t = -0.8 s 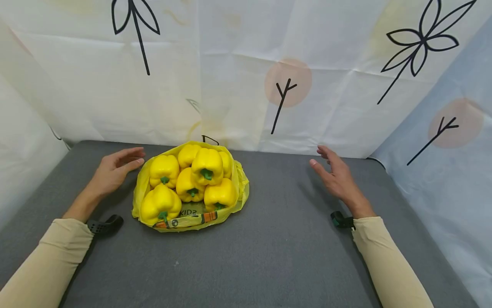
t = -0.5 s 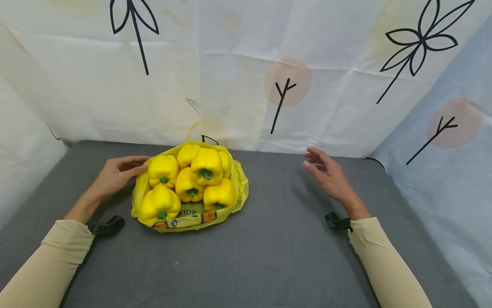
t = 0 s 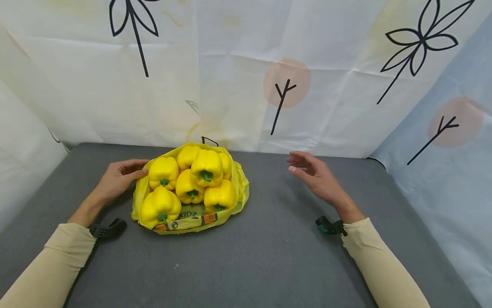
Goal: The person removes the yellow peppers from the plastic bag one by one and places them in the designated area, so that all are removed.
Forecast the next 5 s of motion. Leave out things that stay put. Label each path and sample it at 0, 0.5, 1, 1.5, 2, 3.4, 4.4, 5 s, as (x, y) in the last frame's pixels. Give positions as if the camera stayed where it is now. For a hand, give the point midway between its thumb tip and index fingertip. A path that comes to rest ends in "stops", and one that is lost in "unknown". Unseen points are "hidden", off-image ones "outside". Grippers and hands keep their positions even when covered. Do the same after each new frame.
yellow bell pepper: (207, 168) (207, 168) (207, 168) (207, 168) (207, 168) (223, 154) (259, 154) (262, 161)
right hand: (289, 161) (253, 156) (224, 154) (215, 157) (208, 163) (225, 149) (260, 150) (264, 156)

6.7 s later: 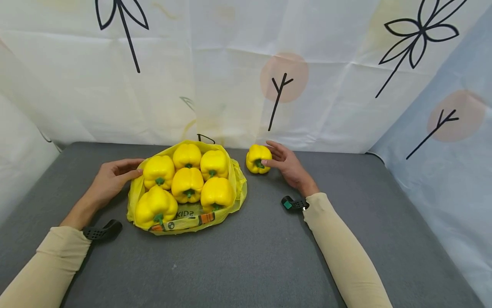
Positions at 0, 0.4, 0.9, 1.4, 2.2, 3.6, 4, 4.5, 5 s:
yellow bell pepper: (217, 195) (217, 195) (217, 195) (217, 195) (217, 195) (216, 193) (224, 180) (251, 157) (281, 142)
right hand: (264, 151) (273, 145) (273, 139) (247, 153) (222, 184) (217, 191) (226, 177) (252, 155) (284, 139)

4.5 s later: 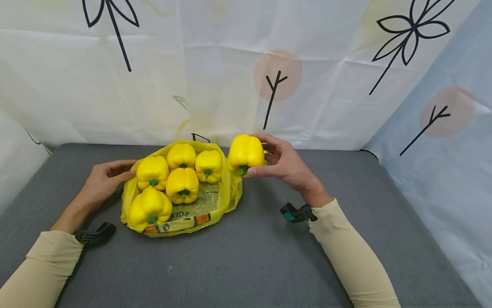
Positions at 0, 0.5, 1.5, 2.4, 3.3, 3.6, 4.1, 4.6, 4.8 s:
yellow bell pepper: (246, 156) (276, 141) (283, 150) (279, 156) stops
right hand: (247, 154) (279, 138) (286, 146) (281, 151) (281, 150) (282, 149) (290, 142) (293, 134) (291, 133)

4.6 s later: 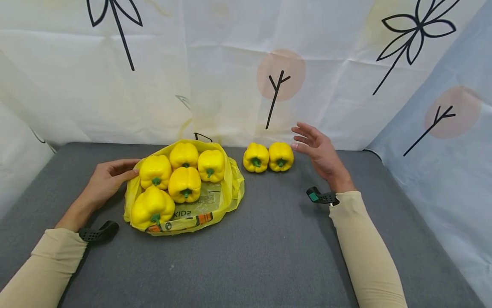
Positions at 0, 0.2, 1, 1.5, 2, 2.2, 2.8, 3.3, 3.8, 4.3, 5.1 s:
yellow bell pepper: (184, 185) (184, 185) (184, 185) (184, 185) (184, 185) (184, 185) (185, 185) (184, 187) (187, 190) (187, 189) (197, 187)
right hand: (295, 134) (293, 132) (260, 143) (218, 162) (197, 178) (195, 179) (188, 179) (185, 181) (188, 185) (188, 187) (198, 183)

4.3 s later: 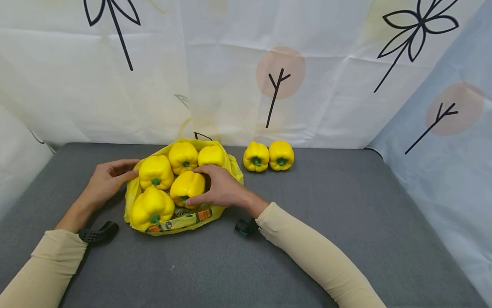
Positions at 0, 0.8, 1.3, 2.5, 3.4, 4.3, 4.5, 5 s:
yellow bell pepper: (188, 189) (196, 186) (211, 183) (262, 157) (306, 137) (312, 152) (309, 155) (306, 158)
right hand: (188, 187) (198, 183) (212, 178) (265, 152) (312, 131) (315, 146) (313, 148) (312, 151)

